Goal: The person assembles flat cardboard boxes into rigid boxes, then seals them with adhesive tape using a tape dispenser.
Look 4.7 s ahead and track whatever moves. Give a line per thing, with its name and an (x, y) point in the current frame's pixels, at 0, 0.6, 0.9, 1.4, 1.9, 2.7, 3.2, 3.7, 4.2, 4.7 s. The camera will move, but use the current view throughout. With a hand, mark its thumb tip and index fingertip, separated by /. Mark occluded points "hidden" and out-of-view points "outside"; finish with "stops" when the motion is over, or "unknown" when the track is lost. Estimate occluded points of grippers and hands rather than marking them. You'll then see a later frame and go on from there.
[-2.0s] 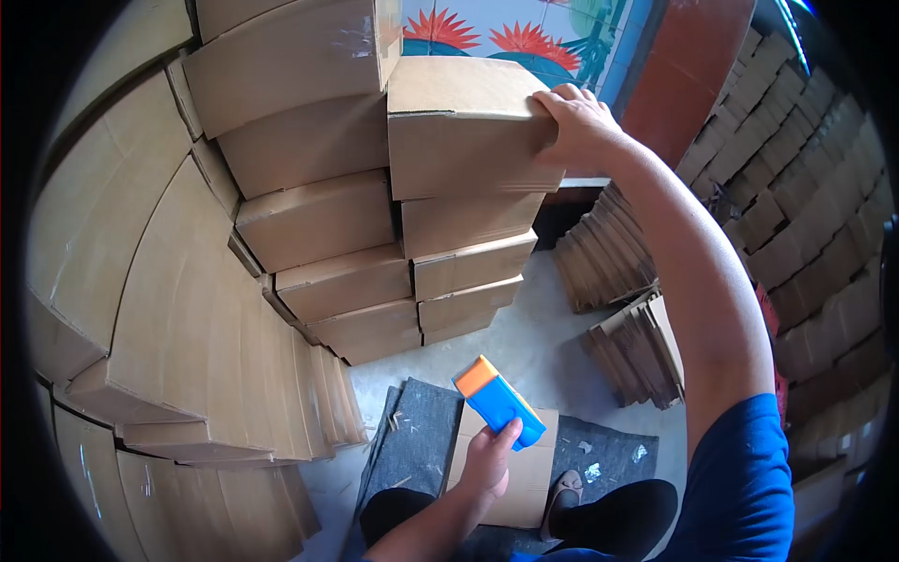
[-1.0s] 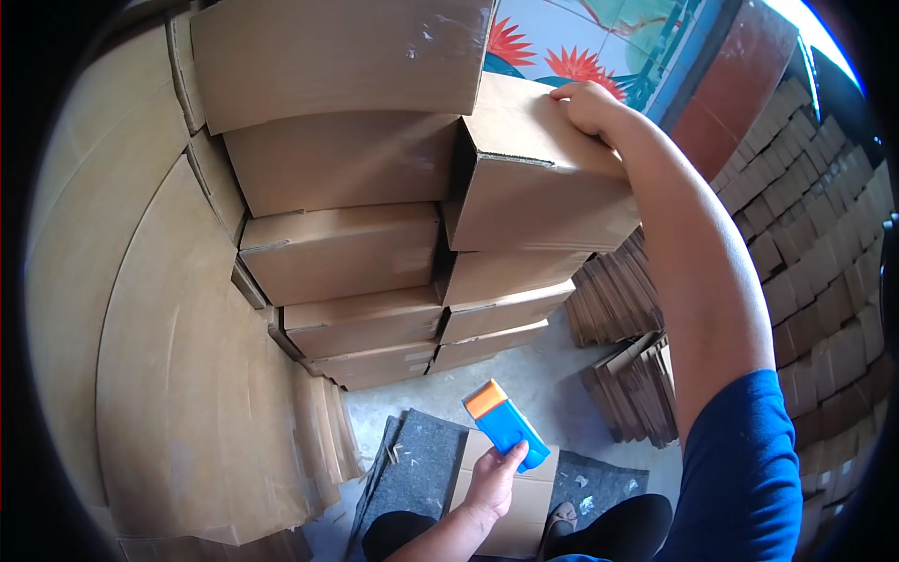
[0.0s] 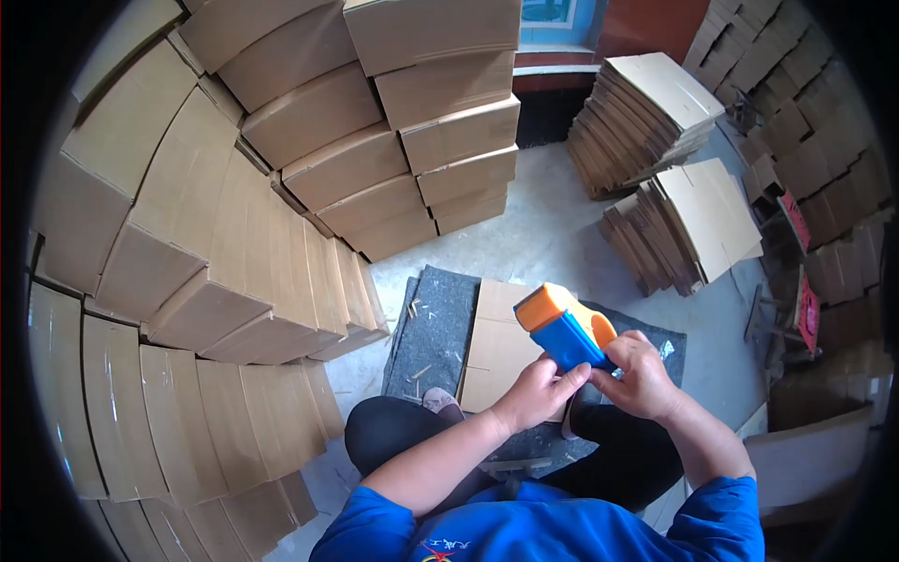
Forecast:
blue and orange tape dispenser: (565, 332) (658, 326) (657, 318) (637, 354) hidden hidden hidden hidden hidden (605, 393)
brown cardboard box: (514, 351) (514, 351) (527, 346) (565, 356) (574, 375) (555, 370) (552, 368) (559, 373) (546, 368) (543, 371)
left hand: (582, 370)/(583, 359) (473, 368)/(453, 359) (483, 376)/(462, 365) (543, 381)/(533, 352) (563, 378)/(562, 371) (517, 335)/(504, 337) (561, 404)/(553, 391) (565, 313)/(571, 280) (553, 351)/(551, 333) (556, 358)/(522, 333)
right hand: (588, 373)/(611, 369) (671, 344)/(677, 360) (674, 336)/(676, 350) (636, 377)/(627, 364) (571, 376)/(592, 373) (582, 397)/(582, 393) (575, 394)/(576, 394) (580, 394)/(579, 393) (575, 395)/(579, 392) (558, 389)/(563, 377)

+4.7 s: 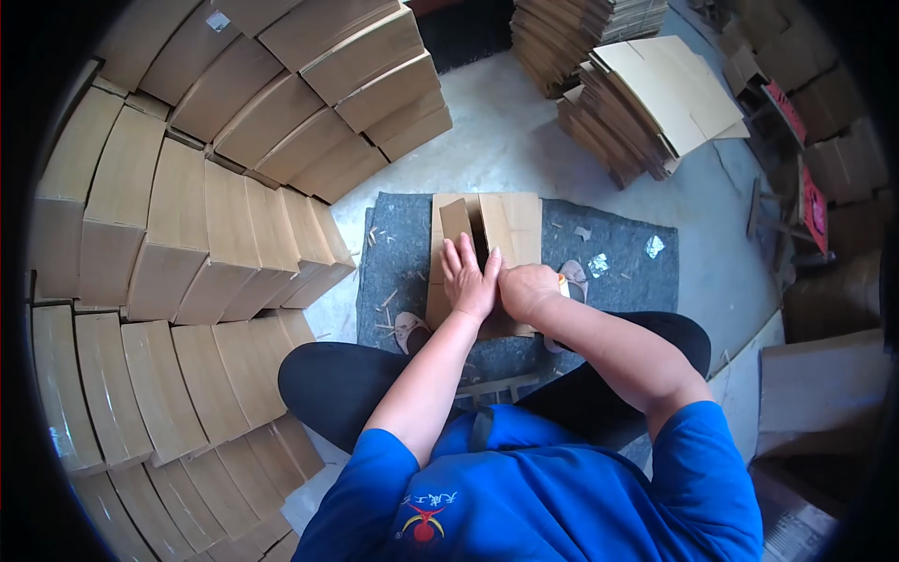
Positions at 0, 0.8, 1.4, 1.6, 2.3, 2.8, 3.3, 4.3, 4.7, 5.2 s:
blue and orange tape dispenser: (565, 288) (568, 311) (560, 258) (554, 228) (526, 203) (488, 204) (516, 197) (520, 201) (512, 194) (552, 196)
brown cardboard box: (482, 267) (476, 269) (479, 273) (481, 272) (461, 246) (461, 246) (461, 246) (456, 238) (472, 248) (475, 241)
left hand: (498, 253)/(459, 232) (489, 272)/(477, 241) (491, 282)/(478, 251) (468, 272)/(472, 248) (462, 177)/(494, 197) (444, 191)/(462, 199) (416, 226)/(430, 232) (441, 194)/(442, 190) (483, 205)/(473, 210) (481, 202)/(471, 207)
right hand: (505, 287)/(512, 274) (518, 340)/(512, 280) (528, 327)/(528, 288) (551, 260)/(568, 223) (558, 201)/(559, 187) (509, 196)/(517, 194) (520, 183)/(537, 182) (519, 185)/(541, 189) (508, 185)/(537, 181) (547, 195)/(569, 187)

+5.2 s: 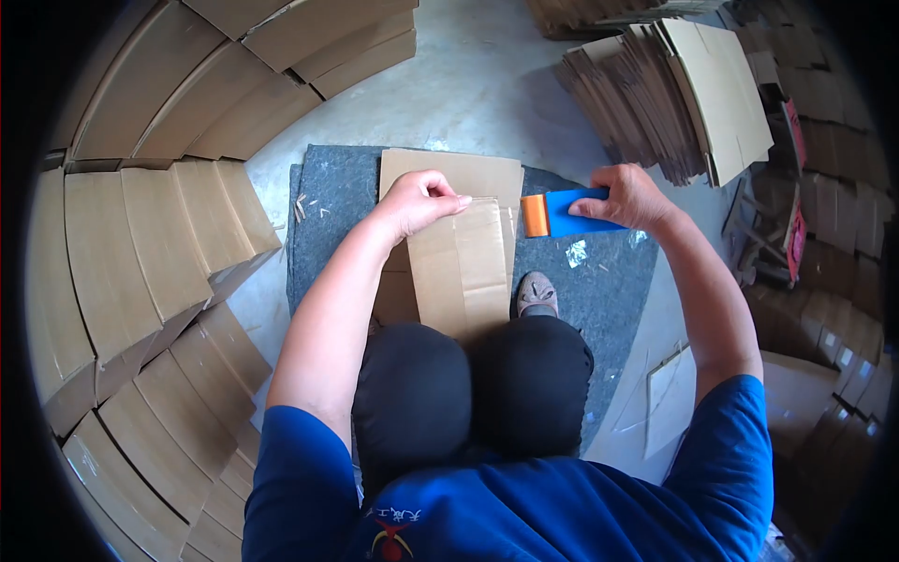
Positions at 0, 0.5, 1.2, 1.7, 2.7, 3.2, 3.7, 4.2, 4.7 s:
blue and orange tape dispenser: (573, 212) (521, 225) (565, 225) (694, 397) (623, 393) (581, 396) (553, 376) (539, 353) (540, 354)
brown cardboard box: (459, 267) (459, 265) (458, 281) (471, 303) (467, 318) stops
left hand: (470, 203)/(452, 206) (462, 202)/(444, 205) (371, 209)/(372, 198) (485, 300)/(481, 243) (517, 365)/(574, 358) (512, 393)/(510, 370) (408, 367)/(395, 349) (423, 339)/(414, 326) (431, 354)/(430, 335)
right hand: (570, 214)/(594, 200) (509, 237)/(528, 230) (579, 220)/(592, 212) (718, 403)/(729, 367) (653, 389)/(656, 357) (609, 387)/(611, 372) (562, 379)/(584, 359) (544, 357)/(565, 335) (544, 358)/(567, 339)

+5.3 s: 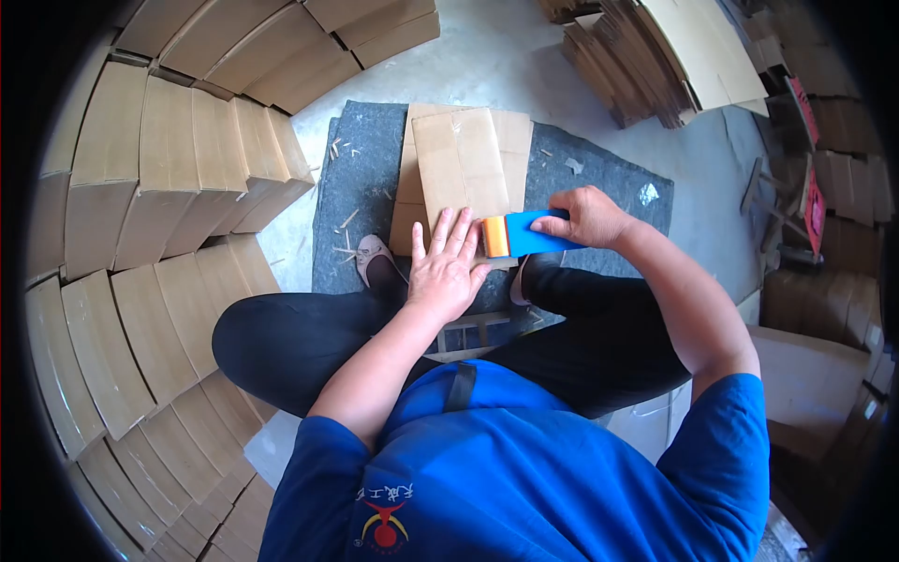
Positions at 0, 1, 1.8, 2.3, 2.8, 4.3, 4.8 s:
blue and orange tape dispenser: (532, 233) (557, 241) (540, 276) (582, 196) (596, 202) (492, 236) (493, 243)
brown cardboard box: (464, 183) (464, 188) (480, 181) (486, 199) (479, 198) (451, 199) (451, 199)
left hand: (486, 268)/(474, 225) (483, 273)/(470, 225) (415, 138)/(400, 130) (423, 206)/(400, 185) (412, 209)/(387, 189) (413, 218)/(441, 219) (426, 238)/(434, 232)
right hand: (532, 227)/(556, 222) (518, 247)/(514, 222) (545, 259)/(550, 251) (580, 206)/(574, 187) (601, 192)/(606, 191) (518, 226)/(523, 222) (495, 239)/(526, 229)

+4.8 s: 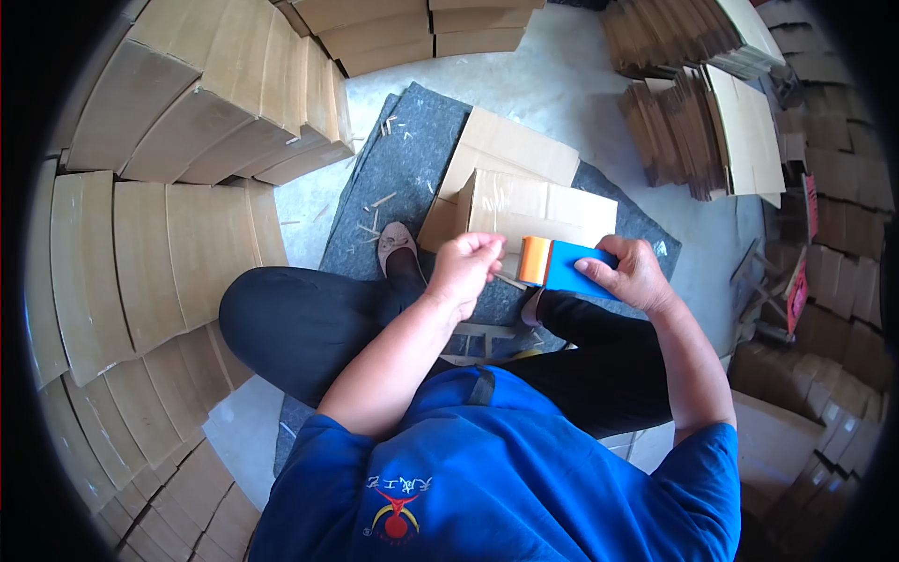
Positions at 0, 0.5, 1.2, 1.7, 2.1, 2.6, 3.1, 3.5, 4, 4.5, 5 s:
blue and orange tape dispenser: (566, 266) (578, 220) (570, 220) (581, 223) (649, 240) (643, 240) (648, 241) (647, 243) (631, 260) (642, 245) (625, 259)
brown cardboard box: (537, 218) (537, 218) (537, 218) (544, 218) (558, 219) (587, 218) (585, 220) (600, 220) (604, 218) (576, 219) (572, 224)
left hand: (497, 243)/(503, 240) (446, 190)/(442, 189) (424, 213)/(415, 212) (477, 182)/(463, 187) (474, 182)/(464, 193) (534, 206)/(520, 164) (619, 255)/(619, 196) (614, 254)/(624, 206) (608, 241)/(614, 230) (574, 261)/(578, 223) (489, 228)/(458, 201)
right hand: (576, 264)/(593, 261) (583, 214)/(609, 222) (575, 218)/(601, 223) (588, 221)/(615, 226) (653, 239)/(670, 243) (650, 239)/(660, 241) (656, 240)/(666, 244) (652, 244)/(666, 248) (603, 245)/(607, 216) (613, 249)/(610, 208) (629, 245)/(638, 252)

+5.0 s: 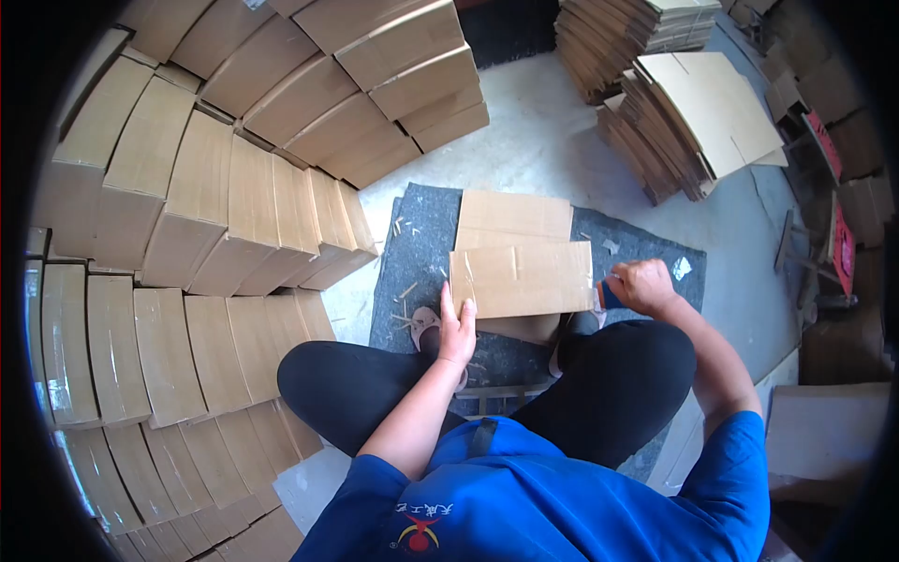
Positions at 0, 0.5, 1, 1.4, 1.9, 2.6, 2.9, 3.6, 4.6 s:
blue and orange tape dispenser: (610, 294) (611, 298) outside outside outside (540, 116) (606, 243) (582, 285) (563, 323)
brown cardboard box: (521, 280) (522, 254) outside hidden hidden hidden hidden hidden hidden
brown cardboard box: (514, 223) (514, 223) (514, 223) (514, 223) (514, 223) (514, 223) (516, 269) (519, 262) (502, 266)
left hand: (470, 300)/(445, 282) (476, 277)/(458, 259) outside outside outside (449, 257)/(438, 253) (465, 304)/(453, 294) (517, 300)/(504, 276) (456, 245)/(456, 257)
right hand: (607, 279)/(623, 281) (596, 279)/(609, 260) unknown

